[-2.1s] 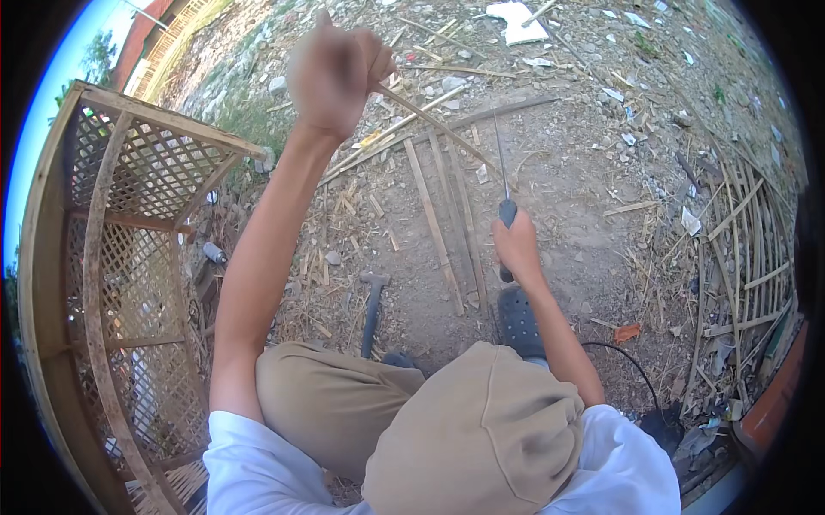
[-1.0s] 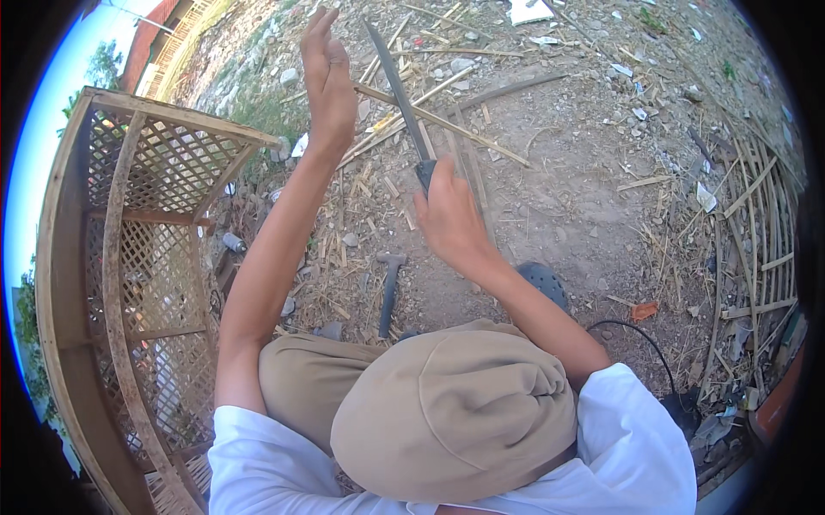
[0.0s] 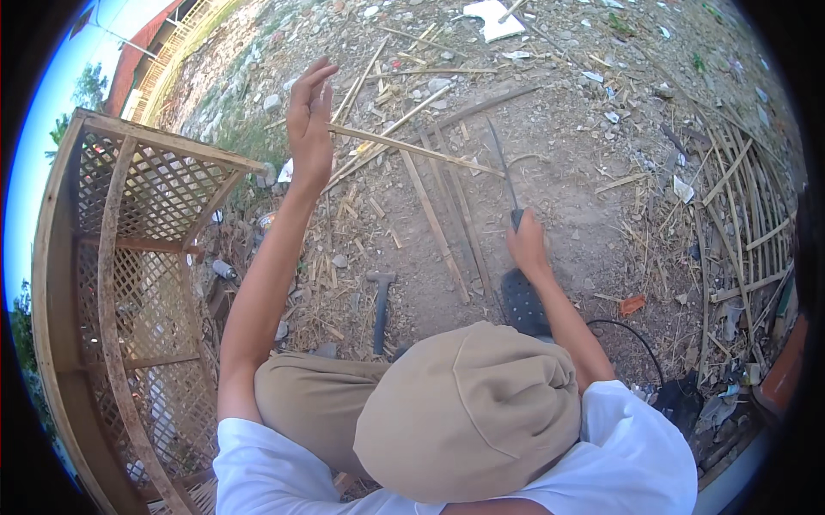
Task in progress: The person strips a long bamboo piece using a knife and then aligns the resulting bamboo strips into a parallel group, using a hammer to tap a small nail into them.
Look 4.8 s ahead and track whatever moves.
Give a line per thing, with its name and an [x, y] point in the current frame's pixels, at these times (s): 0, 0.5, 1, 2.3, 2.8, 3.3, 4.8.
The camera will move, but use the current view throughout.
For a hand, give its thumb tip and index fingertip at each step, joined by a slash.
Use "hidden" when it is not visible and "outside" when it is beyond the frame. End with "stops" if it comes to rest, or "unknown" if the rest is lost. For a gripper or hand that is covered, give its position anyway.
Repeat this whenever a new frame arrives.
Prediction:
long knife with dark handle: [509, 189] [450, 182] [482, 174] [462, 190] [453, 186] [472, 187] [571, 122]
long thin bamboo strip: [412, 149] [406, 161] [413, 154] [420, 167] [429, 163] [426, 168] [430, 124]
left hand: [331, 93]/[339, 75] [316, 114]/[336, 93] [328, 105]/[339, 96] [313, 107]/[346, 133] [326, 95]/[356, 126] [314, 109]/[338, 136] [387, 19]/[408, 38]
right hand: [513, 226]/[522, 219] [465, 222]/[474, 209] [487, 215]/[496, 208] [476, 236]/[486, 219] [469, 233]/[480, 221] [488, 231]/[496, 214] [569, 178]/[591, 176]

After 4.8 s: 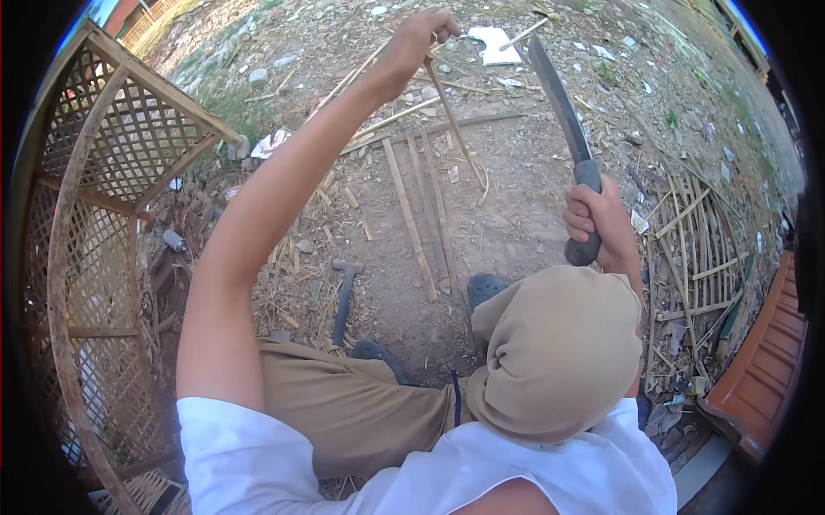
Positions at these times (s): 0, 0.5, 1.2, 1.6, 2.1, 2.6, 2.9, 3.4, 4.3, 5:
long knife with dark handle: [577, 144] [502, 123] [493, 133] [471, 139] [465, 150] [479, 200] [493, 148] [474, 173] [448, 159] [480, 210]
long thin bamboo strip: [451, 118] [469, 117] [475, 119] [465, 118] [478, 116] [482, 111] [484, 111] [500, 115] [459, 119] [455, 116]
left hand: [445, 15]/[454, 38] [481, 55]/[510, 19] [510, 47]/[539, 48] [473, 24]/[490, 31] [457, 15]/[476, 21] [456, 4]/[465, 9] outside/[478, 10] [483, 3]/[498, 20] [416, 14]/[429, 22] [410, 19]/[424, 29]
right hand: [567, 189]/[585, 191] [492, 154]/[509, 169] [502, 138]/[488, 172] [461, 155]/[457, 185] [454, 168]/[464, 185] [473, 221]/[478, 233] [487, 168]/[485, 185] [467, 191]/[473, 207] [442, 193]/[454, 204] [472, 237]/[479, 245]

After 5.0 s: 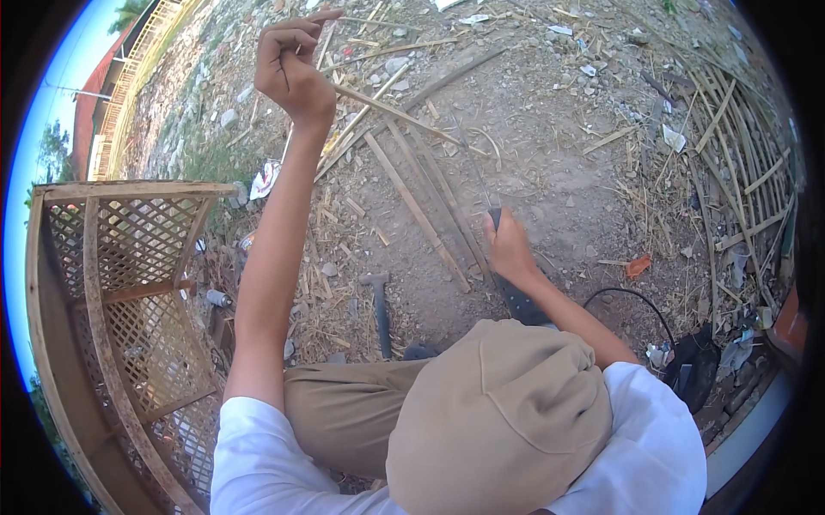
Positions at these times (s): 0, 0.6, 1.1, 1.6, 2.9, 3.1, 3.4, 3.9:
long knife with dark handle: [485, 187] [454, 168] [499, 192] [484, 182] [521, 217] [546, 226] [600, 182] [543, 183]
long thin bamboo strip: [397, 113] [406, 126] [389, 126] [395, 119] [321, 93] [302, 110] [356, 99] [394, 111]
left hand: [290, 36]/[309, 39] [312, 45]/[327, 51] [288, 56]/[303, 59] [288, 43]/[304, 45] [193, 23]/[215, 21] [152, 55]/[166, 48] [217, 32]/[236, 28] [301, 14]/[330, 18]
right hand: [485, 221]/[497, 225] [463, 201]/[479, 209] [504, 220]/[519, 224] [486, 209]/[500, 216] [528, 251]/[541, 256] [545, 253]/[560, 251] [594, 210]/[599, 224] [549, 215]/[559, 231]

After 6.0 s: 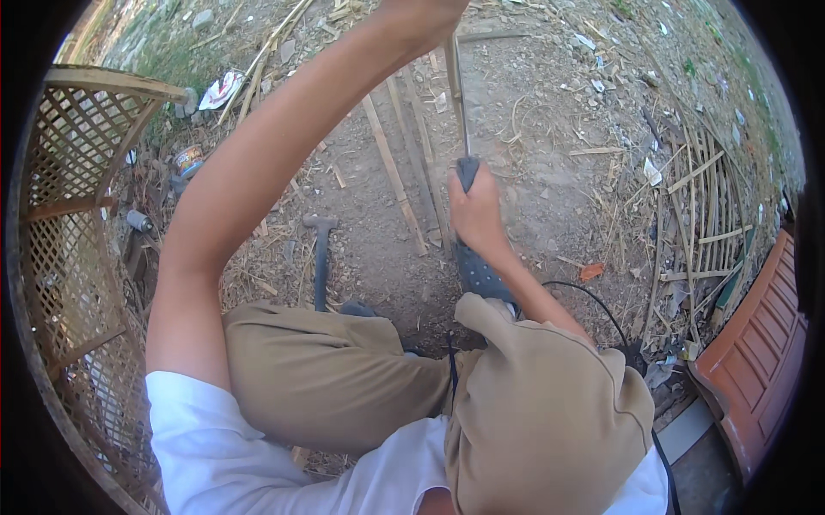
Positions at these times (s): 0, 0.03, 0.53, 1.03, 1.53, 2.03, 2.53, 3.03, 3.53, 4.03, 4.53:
long knife with dark handle: [467, 135] [469, 143] [464, 146] [454, 142] [455, 136] [478, 174] [433, 108] [471, 168] [412, 116] [408, 124] [414, 121]
long thin bamboo strip: [454, 75] [456, 73] [456, 76] [443, 73] [436, 52] [426, 48] [423, 66] [395, 78] [397, 86] [378, 100] [395, 106]
left hand: outside outside outside outside outside outside outside outside/[267, 13] outside/[269, 14] outside/[245, 47] outside/[253, 50]
right hand: [454, 170]/[464, 177] [462, 179]/[470, 187] [453, 181]/[465, 183] [436, 178]/[449, 177] [439, 174]/[450, 173] [462, 201]/[474, 198] [418, 161]/[433, 152] [456, 192]/[468, 190] [398, 162]/[419, 151] [411, 178]/[434, 162] [417, 172]/[435, 161]

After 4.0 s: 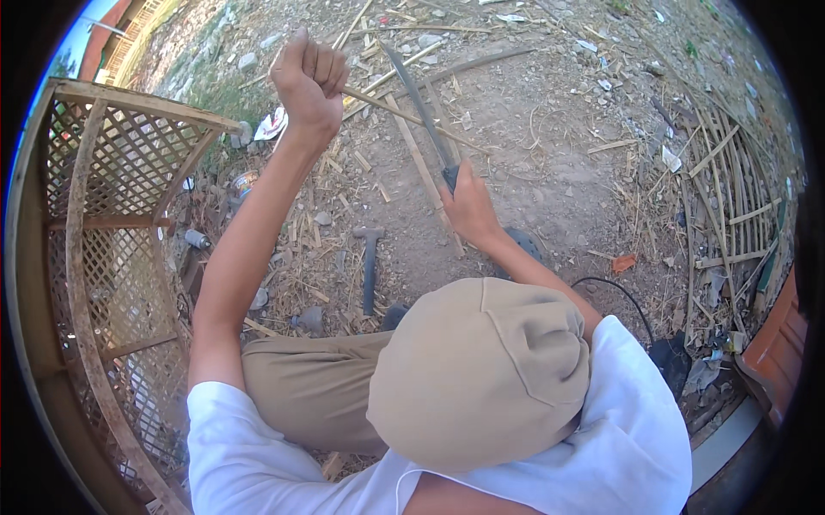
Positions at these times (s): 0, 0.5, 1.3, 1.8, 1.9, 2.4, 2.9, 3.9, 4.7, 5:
long knife with dark handle: [436, 139] [440, 135] [475, 159] [500, 173] [501, 175] [520, 170] [500, 177] stops
long thin bamboo strip: [404, 115] [416, 118] [417, 107] [435, 120] [430, 125] [372, 101] [336, 48] [306, 117] [311, 151] [330, 194]
left hand: [303, 30]/[300, 80] [310, 33]/[306, 82] [321, 11]/[318, 61] [289, 31]/[288, 66] [278, 48]/[279, 78] [196, 61]/[203, 87] [125, 31]/[136, 59] [156, 117]/[162, 121] [377, 59]/[358, 102] [373, 38]/[358, 77]
right hand: [445, 188]/[464, 172] [451, 182]/[465, 172] [477, 195]/[492, 186] [514, 207]/[521, 199] [519, 208]/[523, 201] [535, 201]/[544, 194] [449, 125]/[462, 102] [419, 66]/[439, 56] [388, 48]/[393, 36] [362, 33]/[370, 32]

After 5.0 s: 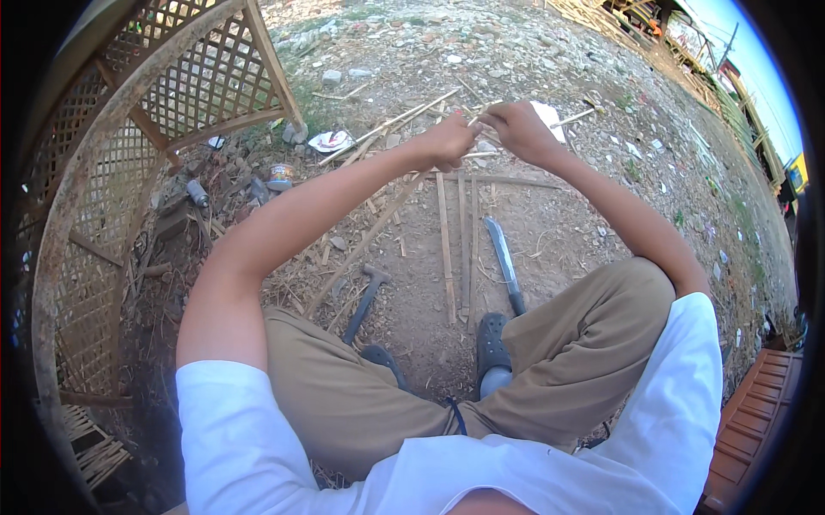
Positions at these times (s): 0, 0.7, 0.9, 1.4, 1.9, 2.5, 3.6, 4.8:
long thin bamboo strip: [387, 216] [448, 144] [381, 147] [398, 198] [431, 182] [420, 194] [468, 156] [446, 106]
left hand: [486, 125]/[465, 144] [486, 110]/[480, 118] [405, 112]/[404, 115] [467, 101]/[449, 127] [483, 89]/[470, 113] [461, 99]/[447, 122] [391, 160]/[402, 155] [320, 79]/[323, 75]
right hand: [484, 117]/[485, 120] [519, 101]/[522, 106] [506, 87]/[517, 94] [487, 104]/[501, 101] [480, 73]/[488, 77] [504, 60]/[507, 70] [558, 68]/[552, 80] [556, 153]/[559, 168]

